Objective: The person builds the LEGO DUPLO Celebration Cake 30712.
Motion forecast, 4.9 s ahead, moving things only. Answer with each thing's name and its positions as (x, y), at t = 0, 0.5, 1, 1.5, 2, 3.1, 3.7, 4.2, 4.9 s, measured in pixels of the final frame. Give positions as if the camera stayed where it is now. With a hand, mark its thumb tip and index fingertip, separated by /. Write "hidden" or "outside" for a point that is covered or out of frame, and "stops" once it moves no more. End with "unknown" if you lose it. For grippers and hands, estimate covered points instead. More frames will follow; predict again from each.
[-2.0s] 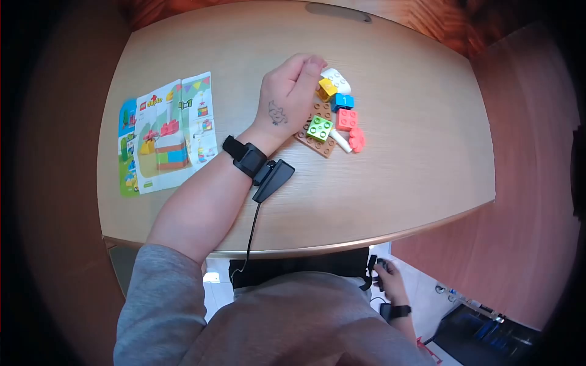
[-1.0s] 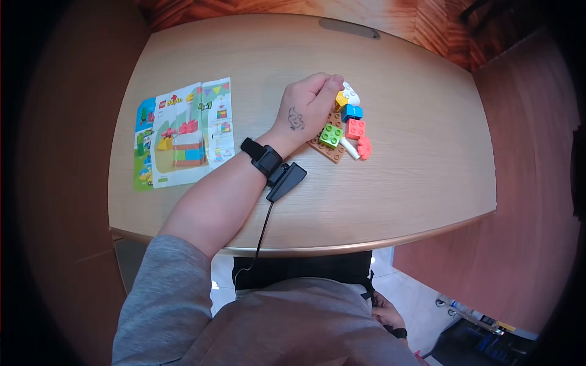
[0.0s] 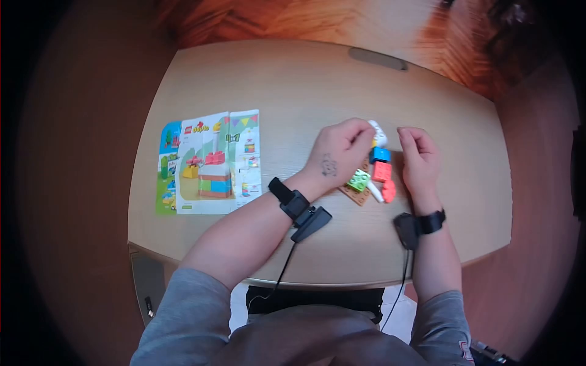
brown 2x4 plate: (356, 192) (356, 192) (356, 192) (356, 192) (356, 192) (356, 192) (372, 168) stops
brown 2x4 plate: (362, 163) (362, 163) (362, 163) (362, 163) (362, 163) (363, 151) (360, 151) (356, 151) (352, 166)
lime green brick: (359, 180) (359, 180) (359, 180) (359, 180) (359, 180) (375, 163) (390, 143) stops
left hand: (367, 125)/(368, 127) (371, 132)/(370, 135) (365, 121)/(366, 126) (362, 123)/(364, 127) (363, 124)/(364, 128) (358, 170)/(358, 163) (347, 150)/(352, 143) (349, 164)/(351, 150) (359, 175)/(354, 156)
right hand: (401, 131)/(396, 132) (403, 126)/(396, 131) (397, 128)/(390, 128) (393, 136)/(388, 137) (386, 155)/(385, 152) (380, 174)/(375, 162) (374, 181)/(377, 172) (381, 177)/(384, 164) (382, 174)/(385, 162)

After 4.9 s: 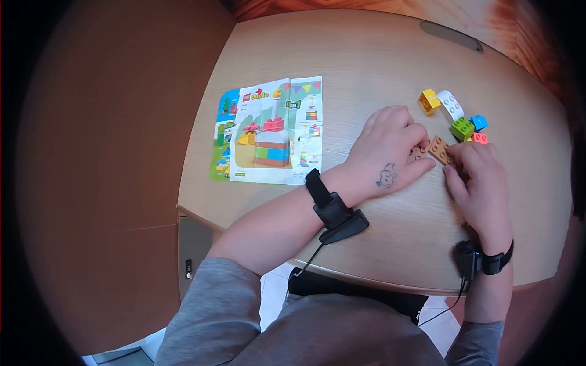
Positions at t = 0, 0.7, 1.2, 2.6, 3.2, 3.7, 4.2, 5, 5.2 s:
brown 2x4 plate: (443, 155) (445, 154) (445, 155) (443, 155) (441, 157) (441, 157) (440, 157) (431, 172) (438, 168)
left hand: (426, 163)/(422, 140) (411, 147)/(420, 133) stops
right hand: (451, 166)/(455, 152) (453, 166)/(456, 152) (457, 160)/(462, 149) (453, 159)/(456, 153) (448, 161)/(453, 155) (447, 166)/(453, 156) (446, 166)/(453, 156) (440, 202)/(437, 171) (447, 187)/(441, 164)

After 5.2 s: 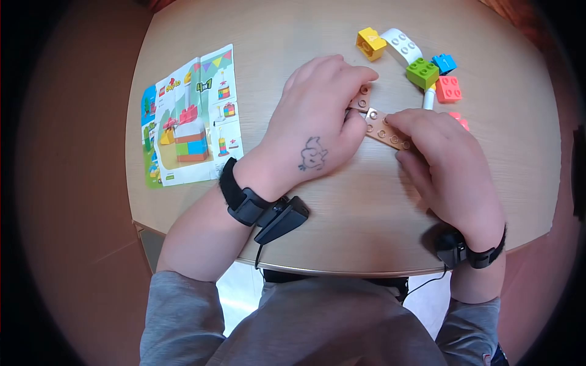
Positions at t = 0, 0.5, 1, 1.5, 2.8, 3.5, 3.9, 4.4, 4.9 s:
brown 2x4 plate: (388, 131) (390, 131) (394, 132) (392, 131) (391, 146) (397, 144) (401, 142) (410, 146) (396, 145)
brown 2x4 plate: (361, 99) (351, 102) (364, 99) (359, 99) (356, 86) stops
lime green brick: (422, 73) (422, 73) (422, 73) (422, 73) (404, 130) (380, 142) (385, 139) (402, 143) (382, 152)
left hand: (346, 102)/(367, 80) (347, 110)/(347, 83) (348, 113)/(362, 82) (331, 112)/(350, 75) (379, 155)/(384, 96) (373, 157)/(390, 105) (384, 157)/(397, 114) (392, 158)/(396, 142) (383, 153)/(380, 139)
right hand: (409, 151)/(396, 122) (414, 140)/(395, 118) (419, 141)/(396, 119) (415, 142)/(395, 115) (413, 141)/(415, 117) (391, 155)/(389, 140) (483, 85)/(474, 75) (438, 96)/(436, 79) (385, 49)/(360, 19)

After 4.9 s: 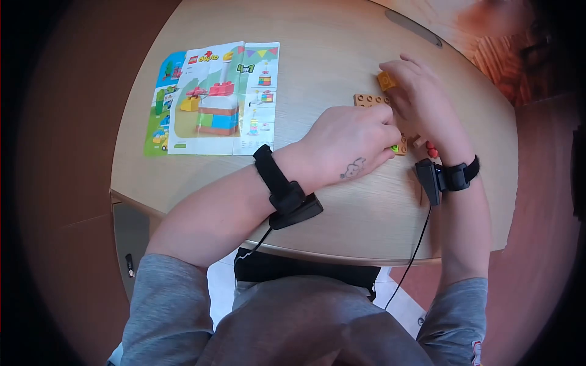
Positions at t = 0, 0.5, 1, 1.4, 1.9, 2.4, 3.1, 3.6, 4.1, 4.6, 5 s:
brown 2x4 plate: (397, 147) hidden hidden hidden hidden (391, 160) hidden hidden hidden hidden hidden
lime green brick: (394, 147) (394, 148) (397, 146) (389, 149) (388, 148) (396, 147) (396, 147) (396, 147) (396, 147) (384, 148) (382, 148)
yellow brick: (386, 81) (412, 153) (410, 149) (401, 150) (403, 150) (408, 153) (408, 153) hidden hidden hidden hidden
blue brick: (434, 108) (434, 108) (434, 108) (434, 108) (434, 108) (434, 108) (420, 136) (410, 144) (402, 142) (392, 143) (391, 143)
left hand: (388, 151)/(386, 142) (387, 155)/(390, 138) (385, 156)/(392, 135) (386, 159)/(388, 137) (388, 159)/(389, 138) (383, 118)/(387, 109) (391, 134)/(410, 102) (389, 153)/(415, 106) (390, 151)/(417, 117) (381, 147)/(409, 116) (379, 151)/(404, 119)
right hand: (398, 85)/(389, 60) (412, 141)/(411, 139) (414, 157)/(414, 134) (403, 160)/(403, 140) (402, 161)/(402, 140) (455, 119)/(452, 103) (429, 141)/(426, 108) (406, 160)/(403, 121) (396, 156)/(396, 129) (394, 155)/(391, 129) (395, 156)/(391, 130)

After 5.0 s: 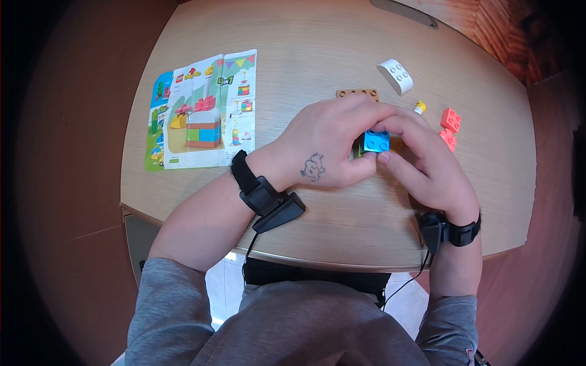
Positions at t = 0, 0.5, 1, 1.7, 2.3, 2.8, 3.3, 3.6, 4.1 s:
yellow brick: hidden hidden (385, 157) (398, 146) hidden hidden hidden (397, 146) hidden

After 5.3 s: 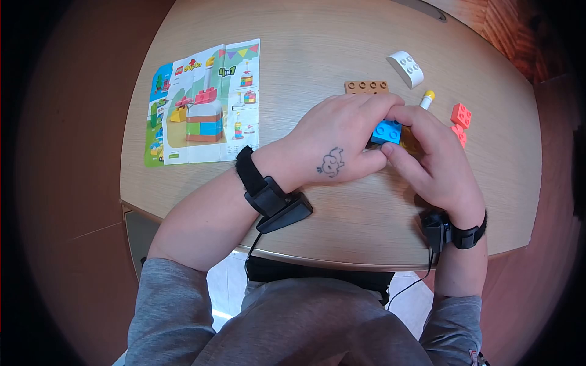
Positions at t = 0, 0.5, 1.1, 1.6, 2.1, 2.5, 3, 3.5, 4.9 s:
yellow brick: hidden (407, 141) (407, 141) (410, 139) (415, 136) (414, 132) (408, 136) (416, 140) (417, 144)
blue brick: (386, 132) (386, 131) (387, 132) (392, 127) (397, 128) (395, 126) (389, 120) (396, 129) (397, 136)
right hand: (386, 147)/(387, 115) (385, 147)/(387, 113) (386, 147)/(388, 114) (394, 143)/(396, 108) (400, 144)/(400, 114) (399, 142)/(399, 112) (485, 94)/(480, 82) (467, 101)/(462, 86) (460, 105)/(442, 102)

